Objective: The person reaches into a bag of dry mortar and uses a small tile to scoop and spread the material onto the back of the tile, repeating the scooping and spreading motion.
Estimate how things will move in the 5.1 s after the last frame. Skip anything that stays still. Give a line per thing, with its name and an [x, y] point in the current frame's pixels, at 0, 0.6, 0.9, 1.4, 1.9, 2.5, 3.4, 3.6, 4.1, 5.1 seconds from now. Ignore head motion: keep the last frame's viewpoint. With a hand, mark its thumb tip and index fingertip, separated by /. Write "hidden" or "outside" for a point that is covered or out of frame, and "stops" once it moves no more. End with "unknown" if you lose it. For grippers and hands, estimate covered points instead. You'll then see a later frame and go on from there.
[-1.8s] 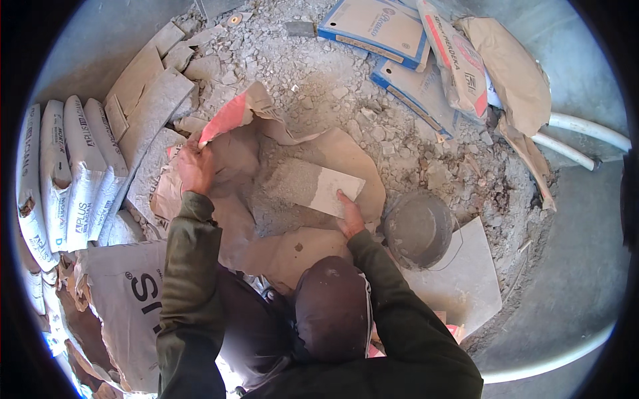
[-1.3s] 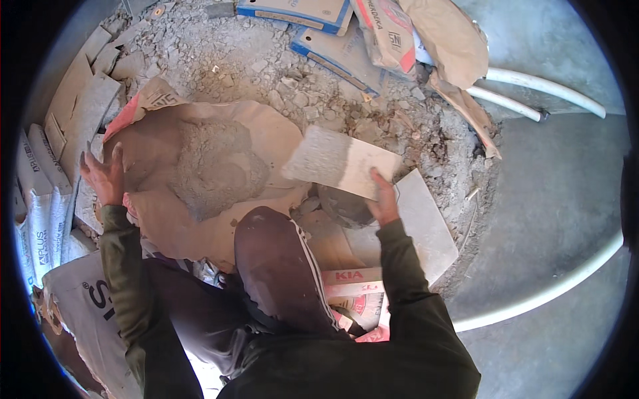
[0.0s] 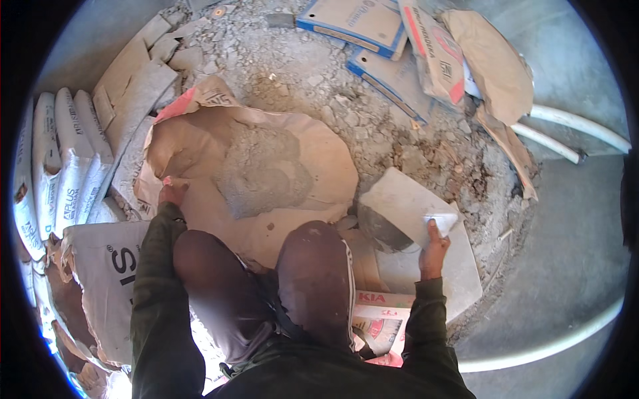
small white tile piece: [407, 207] [297, 173] [285, 170] [283, 176] [337, 183] [405, 232] [425, 231] [420, 228] [322, 128] [292, 158]
torn brown paper mortar bag: [250, 180] [241, 170] [238, 165] [231, 164] [229, 159] [235, 156] [240, 160] [235, 162] [233, 160] [232, 170]
left hand: [178, 191]/[167, 182] [185, 177]/[181, 184] [187, 141]/[182, 146] [177, 138]/[166, 138] [166, 161]/[148, 155] [178, 150]/[162, 147] [178, 148]/[156, 146] [175, 148]/[152, 145] [182, 163]/[170, 158] [176, 168]/[158, 159]
right hand: [427, 218]/[425, 214] [312, 168]/[311, 169] [297, 167]/[297, 166] [295, 175]/[291, 174] [362, 196]/[357, 189] [415, 247]/[415, 240] [425, 247]/[426, 243] [430, 246]/[432, 240] [341, 125]/[339, 123] [321, 163]/[318, 159]

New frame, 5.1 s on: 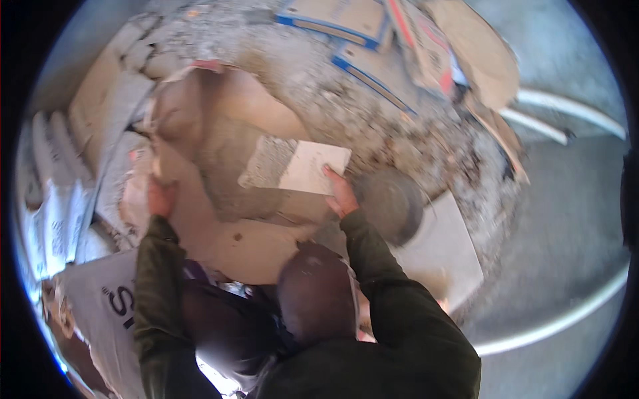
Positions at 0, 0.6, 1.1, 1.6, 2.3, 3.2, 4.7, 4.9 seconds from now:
small white tile piece: [298, 166] [430, 231] [433, 236] [363, 195] [285, 178] [362, 202] [430, 220] [441, 224]
torn brown paper mortar bag: [235, 180] [241, 175] [238, 174] [237, 175] [235, 174] [242, 170] [205, 171] [219, 173]
left hand: [177, 182]/[156, 173] [181, 161]/[166, 152] [175, 166]/[159, 158] [184, 167]/[171, 165] [189, 164]/[180, 173] [193, 141]/[173, 121] [282, 198]/[283, 193] [299, 189]/[301, 179]
right hand: [328, 169]/[324, 165] [448, 246]/[446, 241] [443, 246]/[443, 244] [384, 203]/[383, 201] [297, 178]/[294, 176] [386, 219]/[382, 212] [447, 235]/[444, 233] [453, 241]/[450, 239]

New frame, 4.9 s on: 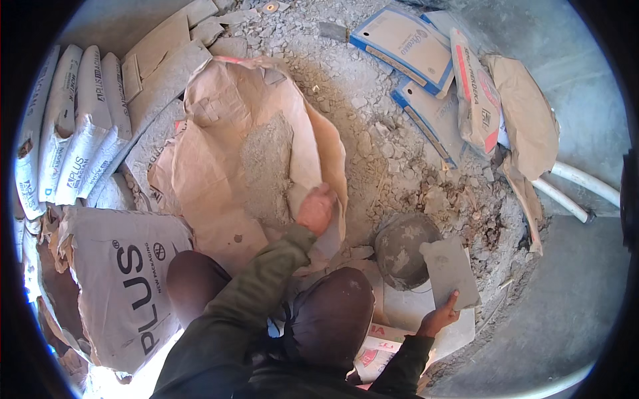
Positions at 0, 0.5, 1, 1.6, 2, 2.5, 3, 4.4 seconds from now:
small white tile piece: [449, 273] [405, 249] [332, 206] [324, 212] [323, 213] [325, 208] [324, 213] [319, 208]
torn brown paper mortar bag: [255, 170] [266, 182] [267, 179] [269, 178] [270, 182] [286, 194] [265, 187] [274, 191]
left hand: [328, 207]/[331, 198] [287, 105]/[297, 84] [253, 82]/[253, 75] [273, 88]/[282, 77] [281, 86]/[281, 83] [307, 112]/[310, 108] [242, 99]/[244, 73] [225, 80]/[222, 69]
right hand: [457, 292]/[454, 289] [425, 275]/[422, 266] [346, 216]/[344, 213] [334, 227]/[331, 223] stops

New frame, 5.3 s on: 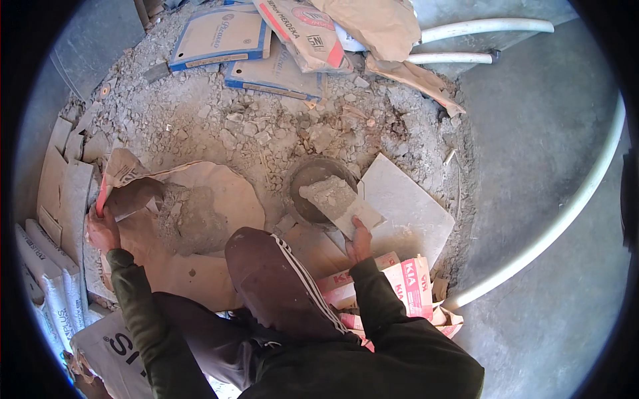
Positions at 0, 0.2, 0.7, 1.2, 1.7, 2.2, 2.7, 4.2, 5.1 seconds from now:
small white tile piece: [343, 206] [339, 200] [361, 197] [342, 202] [247, 216] [221, 222] [221, 217] [344, 187] [241, 216]
torn brown paper mortar bag: [183, 227] [184, 228] [180, 229] [178, 236] [158, 238] [156, 227] [170, 228] [172, 217] [170, 223]
left hand: [105, 208]/[96, 204] [106, 207]/[96, 202] [104, 208]/[94, 204] [106, 204]/[98, 202] [104, 206]/[99, 202] [119, 192]/[116, 181] [108, 200]/[94, 195] [105, 206]/[83, 202] [122, 230]/[115, 237]
right hand: [354, 217]/[356, 211] [352, 213]/[354, 209] [364, 207]/[363, 205] [361, 213]/[362, 209] [261, 218]/[261, 216] [228, 219]/[228, 219] [242, 217]/[239, 215] [358, 193]/[358, 189] [255, 213]/[254, 211]

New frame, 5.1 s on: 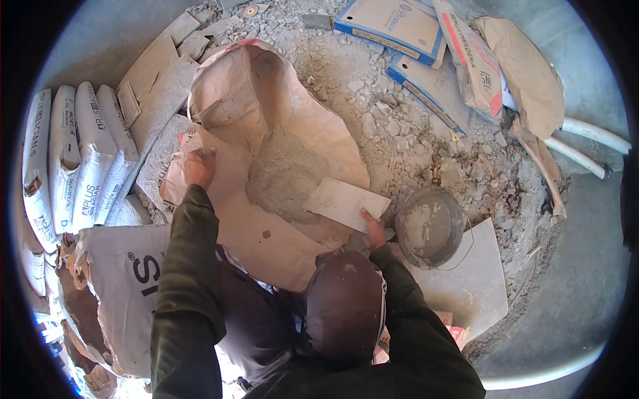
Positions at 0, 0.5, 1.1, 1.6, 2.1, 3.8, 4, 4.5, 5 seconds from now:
small white tile piece: [345, 204] [315, 180] [342, 191] [448, 254] [466, 258] [307, 176] [331, 182] [457, 239] [453, 249]
torn brown paper mortar bag: [272, 172] [279, 165] [263, 156] [273, 156] [275, 155] [269, 158] [269, 156] [274, 155] [270, 151]
left hand: [215, 150]/[201, 152] [240, 126]/[233, 129] [205, 127]/[189, 123] [219, 117]/[201, 108] [216, 119]/[200, 109] [213, 137]/[203, 133] [218, 130]/[195, 111] [318, 209]/[317, 193] [316, 240]/[315, 231]
right hand: [361, 210]/[359, 207] [324, 184]/[323, 181] [367, 206]/[361, 202] [460, 278]/[459, 271] [466, 271]/[466, 273] [325, 178]/[322, 176] [354, 193]/[350, 188] [472, 261]/[471, 252] [461, 266]/[462, 261]

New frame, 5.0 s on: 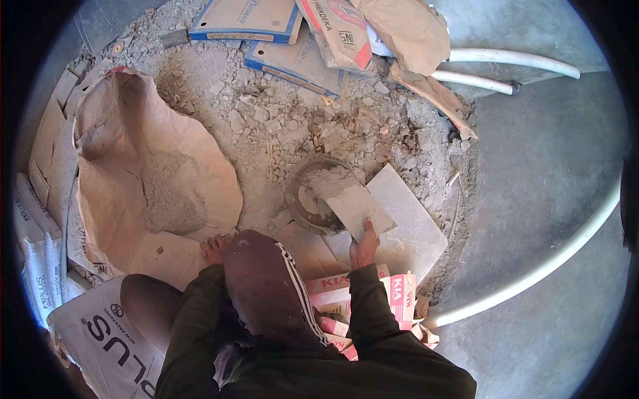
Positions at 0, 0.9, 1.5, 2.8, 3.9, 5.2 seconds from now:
small white tile piece: [352, 206] [345, 183] [251, 161] [231, 208] [233, 200] [341, 196]
torn brown paper mortar bag: [157, 182] [156, 202] [155, 207] [181, 210] [196, 184] [194, 175]
left hand: [227, 247]/[223, 238] [232, 248]/[226, 235] [233, 233]/[225, 221] [144, 139]/[145, 138] [175, 112]/[179, 109] [145, 188]/[138, 171]
right hand: [367, 219]/[367, 215] [366, 202]/[365, 200] [274, 167]/[277, 162] [246, 214]/[245, 210] [252, 210]/[248, 207] [365, 202]/[363, 198]

